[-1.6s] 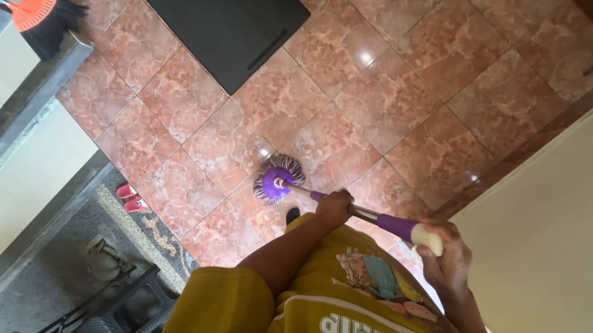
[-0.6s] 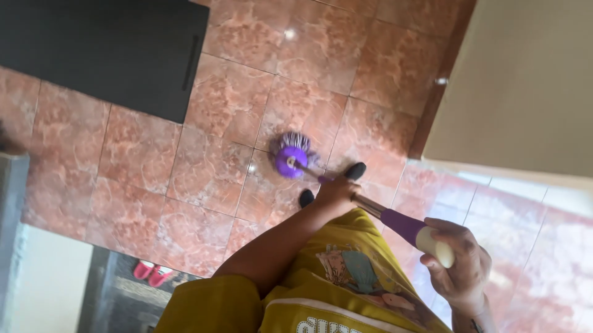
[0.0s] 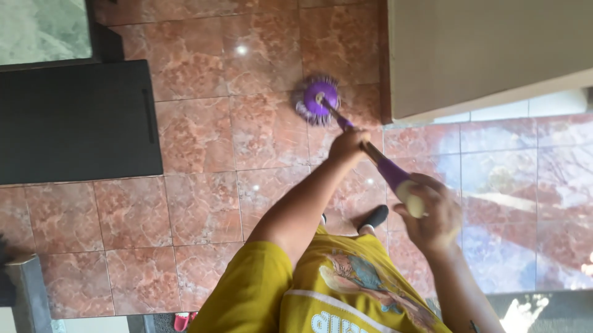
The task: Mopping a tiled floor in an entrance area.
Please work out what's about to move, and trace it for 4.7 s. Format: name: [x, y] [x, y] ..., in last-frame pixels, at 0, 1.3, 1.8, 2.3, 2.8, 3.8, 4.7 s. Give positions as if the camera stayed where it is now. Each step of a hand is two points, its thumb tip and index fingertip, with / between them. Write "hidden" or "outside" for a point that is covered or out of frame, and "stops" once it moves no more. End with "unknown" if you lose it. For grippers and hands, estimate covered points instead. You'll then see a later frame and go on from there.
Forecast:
purple spin mop with metal handle: [346, 125] [541, 210] outside outside outside outside outside
left hand: [367, 145]/[364, 152] [502, 225]/[501, 223] [590, 226]/outside outside outside outside outside
right hand: [390, 205]/[416, 186] outside outside outside outside outside outside

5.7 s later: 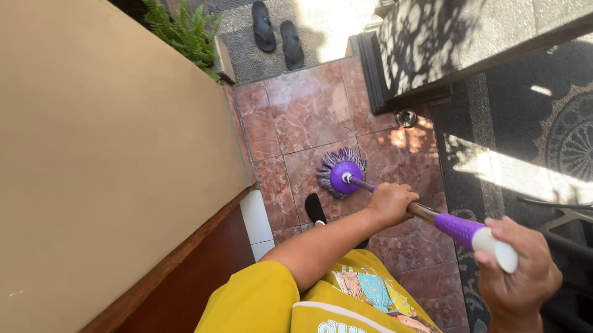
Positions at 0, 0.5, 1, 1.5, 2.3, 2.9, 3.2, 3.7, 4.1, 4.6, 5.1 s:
purple spin mop with metal handle: [374, 189] [385, 108] [431, 203] [549, 257] [393, 328] outside outside outside outside outside outside
left hand: [414, 213]/[413, 203] [401, 128]/[404, 127] [452, 209]/[446, 208] [563, 274]/[563, 268] [416, 292]/[413, 293] [387, 302]/[389, 303] outside outside outside outside outside
right hand: [475, 255]/[501, 239] [450, 198]/[477, 180] [569, 304]/outside outside outside outside outside outside outside outside outside

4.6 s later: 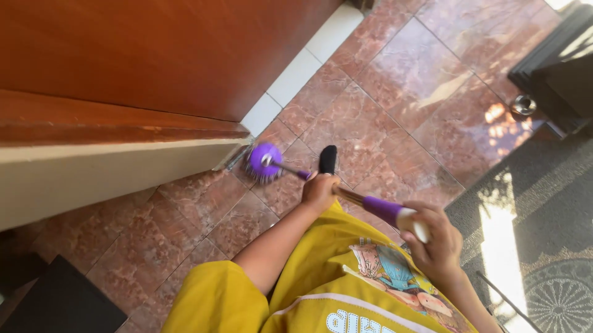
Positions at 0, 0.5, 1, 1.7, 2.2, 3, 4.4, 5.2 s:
purple spin mop with metal handle: [304, 175] [345, 240] [347, 268] [447, 297] [508, 292] outside outside [177, 318]
left hand: [336, 190]/[335, 188] [366, 242]/[359, 242] [368, 273]/[365, 270] [424, 308]/[426, 307] [482, 293]/[474, 296] outside outside [225, 310]/[223, 308]
right hand: [396, 229]/[412, 214] outside outside outside outside outside outside outside

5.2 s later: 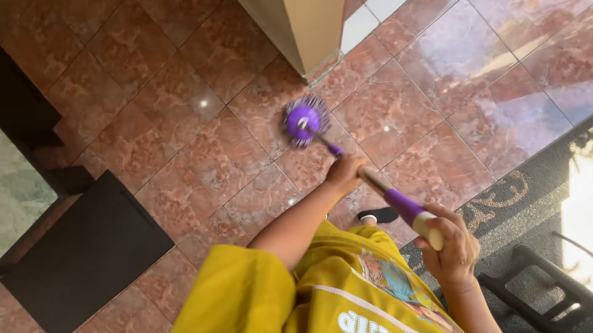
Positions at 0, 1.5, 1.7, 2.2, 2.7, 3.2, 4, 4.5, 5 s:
purple spin mop with metal handle: [335, 151] [352, 241] [398, 279] [389, 327] outside outside outside outside outside
left hand: [361, 173]/[360, 170] [355, 252]/[357, 252] [386, 285]/[389, 286] [370, 318]/[377, 318] outside outside outside outside outside
right hand: [410, 232]/[430, 216] outside outside outside outside outside outside outside outside

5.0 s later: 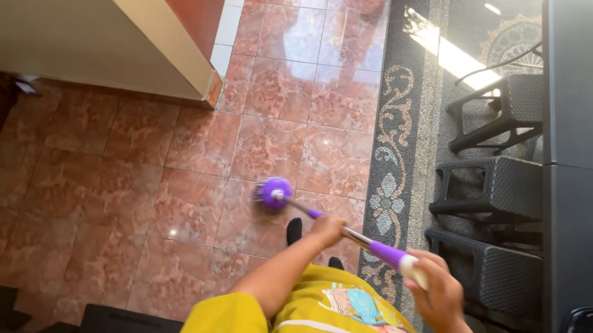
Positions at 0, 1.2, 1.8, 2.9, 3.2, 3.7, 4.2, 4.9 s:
purple spin mop with metal handle: [315, 215] [257, 290] outside outside [279, 321] [340, 310] [358, 269] outside
left hand: [343, 232]/[344, 232] [305, 267]/[306, 269] outside outside [321, 305]/[321, 304] [365, 306]/[366, 304] [376, 281]/[378, 275] outside
right hand: [403, 279]/[416, 262] outside/[326, 325] outside outside outside outside outside outside

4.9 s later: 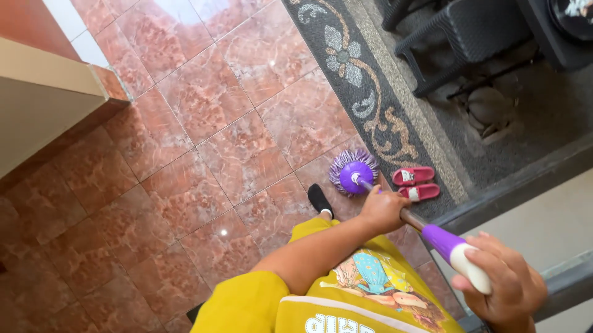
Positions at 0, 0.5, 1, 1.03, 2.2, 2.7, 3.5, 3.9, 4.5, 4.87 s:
purple spin mop with metal handle: [376, 191] [380, 181] [478, 290] [481, 294] outside outside outside outside outside outside
left hand: [407, 218]/[409, 206] [394, 190]/[397, 186] [488, 298]/[492, 287] [491, 304]/[497, 293] outside outside outside outside/[475, 330] outside [515, 312]/[514, 314]
right hand: [453, 271]/[479, 250] [468, 294]/[492, 275] outside outside outside outside outside outside outside outside

